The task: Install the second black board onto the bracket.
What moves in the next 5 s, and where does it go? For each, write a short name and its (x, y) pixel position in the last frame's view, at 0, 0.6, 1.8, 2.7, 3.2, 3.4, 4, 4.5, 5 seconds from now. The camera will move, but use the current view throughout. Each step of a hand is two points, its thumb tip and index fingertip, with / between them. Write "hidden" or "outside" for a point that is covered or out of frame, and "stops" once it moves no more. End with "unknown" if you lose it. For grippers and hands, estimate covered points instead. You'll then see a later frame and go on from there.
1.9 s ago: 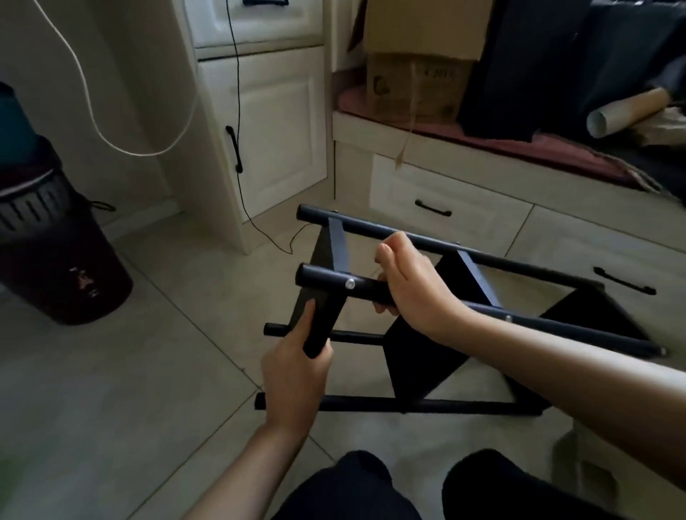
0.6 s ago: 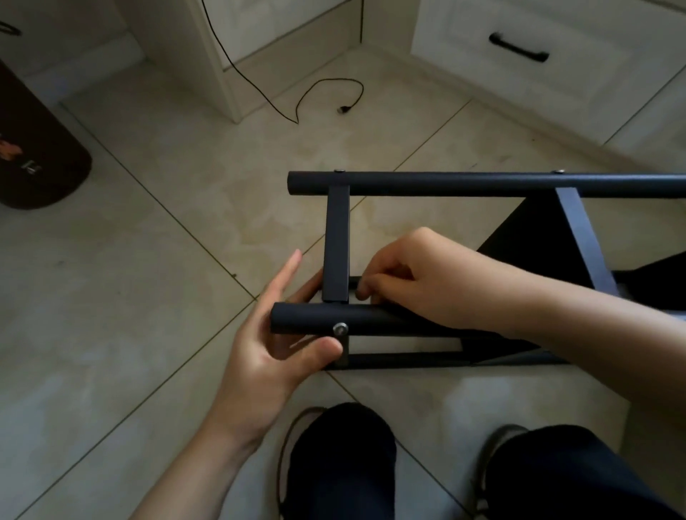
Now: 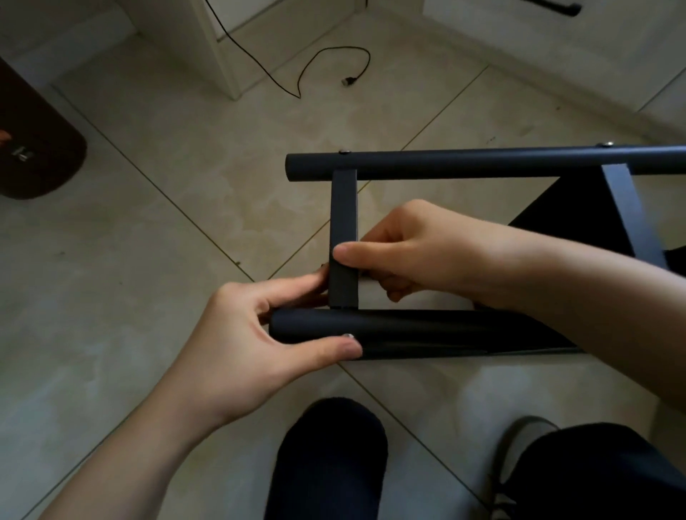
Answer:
black three-tier shelf rack: (573, 225) (587, 228) (557, 268) (560, 289) (558, 293) (555, 305) (600, 238) (603, 239) (597, 242)
left hand: (355, 360)/(341, 274) (353, 343)/(346, 269) (371, 349)/(361, 206) (368, 354)/(364, 209) (374, 371)/(371, 262) (378, 368)/(364, 262) (382, 368)/(364, 278) (381, 368)/(365, 281) (372, 385)/(374, 276)
right hand: (324, 241)/(350, 285) (326, 240)/(366, 287) (318, 145)/(368, 167) (325, 153)/(350, 174) (323, 172)/(343, 190) (317, 182)/(332, 194) (373, 297)/(387, 320) (354, 339)/(367, 345) (352, 340)/(358, 346)

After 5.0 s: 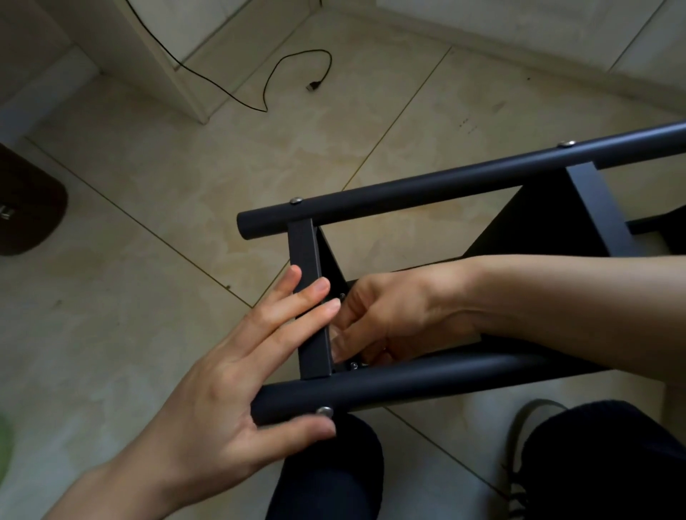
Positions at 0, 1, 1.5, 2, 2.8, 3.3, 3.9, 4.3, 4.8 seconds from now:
black three-tier shelf rack: (547, 236) (521, 295) (516, 292) (557, 221) (538, 225) (535, 235) (542, 218) stops
left hand: (342, 412)/(337, 297) (344, 380)/(334, 289) (349, 378)/(341, 292) stops
right hand: (330, 360)/(334, 368) (292, 195)/(322, 206) (295, 197)/(319, 212) (372, 266)/(349, 267) (344, 343)/(349, 344) (346, 346)/(337, 347) (335, 347)/(326, 357) (334, 355)/(322, 367) (339, 348)/(338, 363)

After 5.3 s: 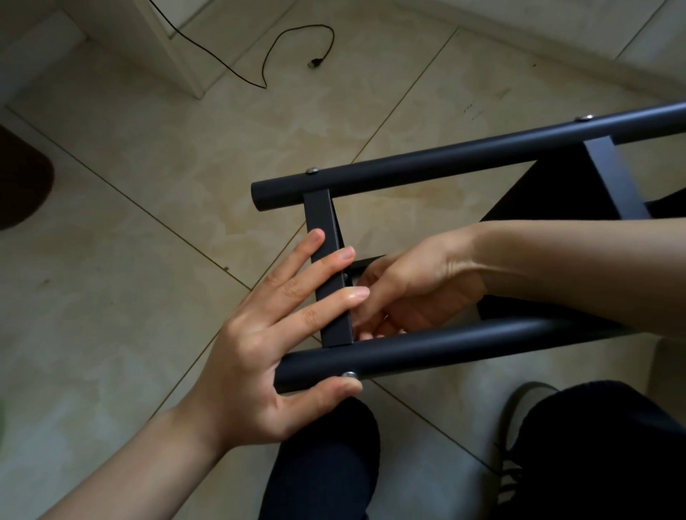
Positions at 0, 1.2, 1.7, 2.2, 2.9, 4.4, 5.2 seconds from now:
black three-tier shelf rack: (557, 204) (564, 201) (559, 203) (559, 201) (560, 202) (572, 221) (604, 239)
left hand: (363, 354)/(355, 274) (365, 356)/(357, 275) (365, 356)/(354, 274) (366, 355)/(355, 273) (365, 356)/(355, 274) (358, 387)/(333, 282) (343, 360)/(311, 259)
right hand: (345, 329)/(338, 346) (351, 331)/(340, 346) (349, 334)/(344, 346) (348, 334)/(346, 346) (345, 330)/(333, 342) (387, 343)/(371, 335) (461, 315)/(430, 283)

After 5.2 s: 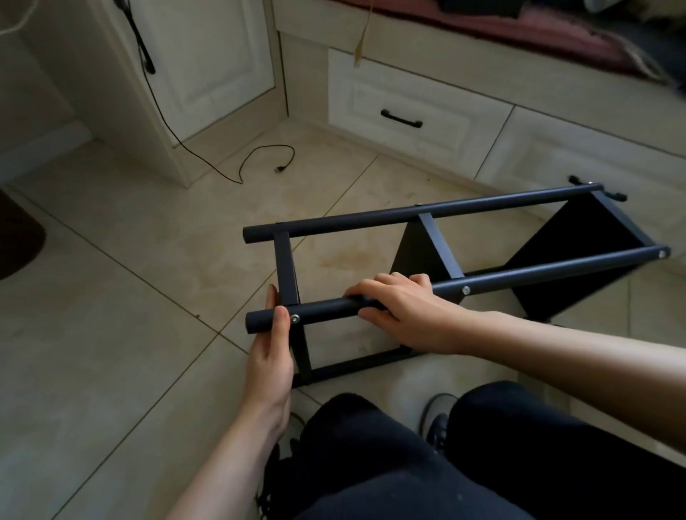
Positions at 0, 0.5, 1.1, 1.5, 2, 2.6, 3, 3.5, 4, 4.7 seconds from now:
black three-tier shelf rack: (427, 268) (409, 306) (382, 218) (545, 213) (661, 241) (628, 233) (628, 233) (620, 231) (675, 245) (661, 260)
left hand: (289, 310)/(274, 281) (251, 240)/(243, 208) outside outside (676, 84)/outside outside outside (663, 155)/(540, 95) outside outside
right hand: (356, 306)/(342, 293) (349, 266)/(336, 246) (424, 49)/(410, 27) outside/(619, 55) outside outside outside outside outside outside

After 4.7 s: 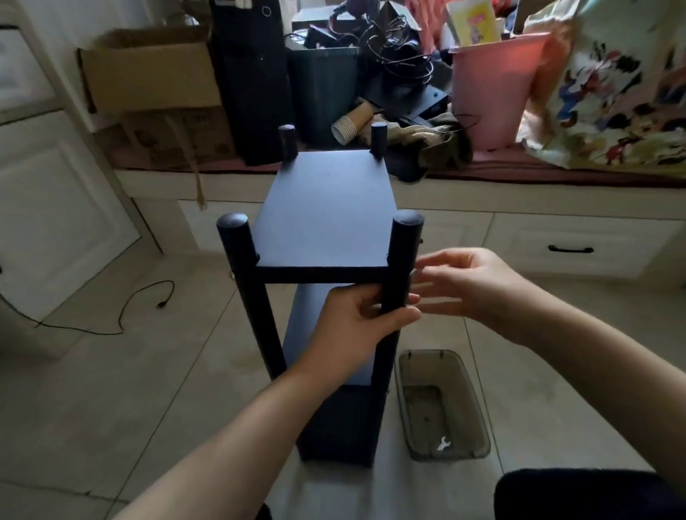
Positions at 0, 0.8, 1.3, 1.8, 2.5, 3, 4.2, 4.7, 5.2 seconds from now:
black three-tier shelf rack: (316, 322) (324, 314) (340, 346) (349, 335) (358, 324) (373, 323) (390, 337) (386, 333) (365, 326)
small silver wrench: (443, 444) (443, 444) (443, 444) (443, 444) (443, 444) hidden hidden hidden (437, 354)
left hand: (414, 308)/(415, 284) (389, 317)/(397, 305) (357, 255)/(370, 243) (372, 264)/(377, 233) (371, 253)/(369, 225) (391, 262)/(396, 247) (415, 275)/(413, 251) (406, 272)/(410, 259) (371, 257)/(378, 254)
right hand: (422, 272)/(412, 270) (373, 375)/(363, 354) (345, 363)/(336, 335) (353, 357)/(344, 332) (415, 348)/(413, 341) (427, 434)/(438, 436) (432, 457)/(427, 452) (434, 411)/(429, 405) (436, 332)/(439, 339)

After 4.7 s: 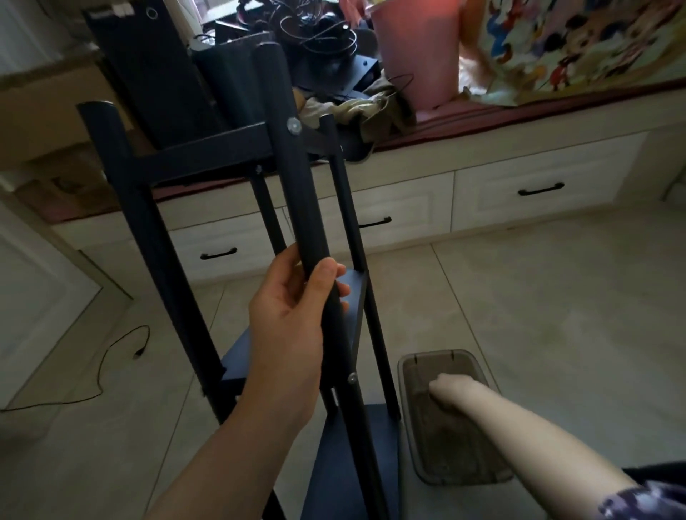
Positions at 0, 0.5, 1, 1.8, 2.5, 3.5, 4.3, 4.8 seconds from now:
black three-tier shelf rack: (327, 338) (300, 337) (271, 354) (281, 366) (277, 372) (268, 376) (263, 377) (274, 371)
small silver wrench: hidden (396, 345) (334, 281) (289, 201) (240, 186) hidden (204, 192) (217, 179)
left hand: (329, 261)/(330, 244) (284, 254)/(294, 248) (260, 267)/(286, 284) (249, 254)/(285, 282) (219, 257)/(258, 276) (213, 270)/(257, 266) (194, 274)/(240, 269) (200, 264)/(245, 262)
right hand: (434, 393)/(430, 387) (392, 318)/(395, 326) (356, 279)/(339, 273) (306, 214)/(298, 232) (268, 197)/(256, 205) (234, 194)/(224, 200) (233, 204)/(232, 218) (236, 197)/(235, 203)

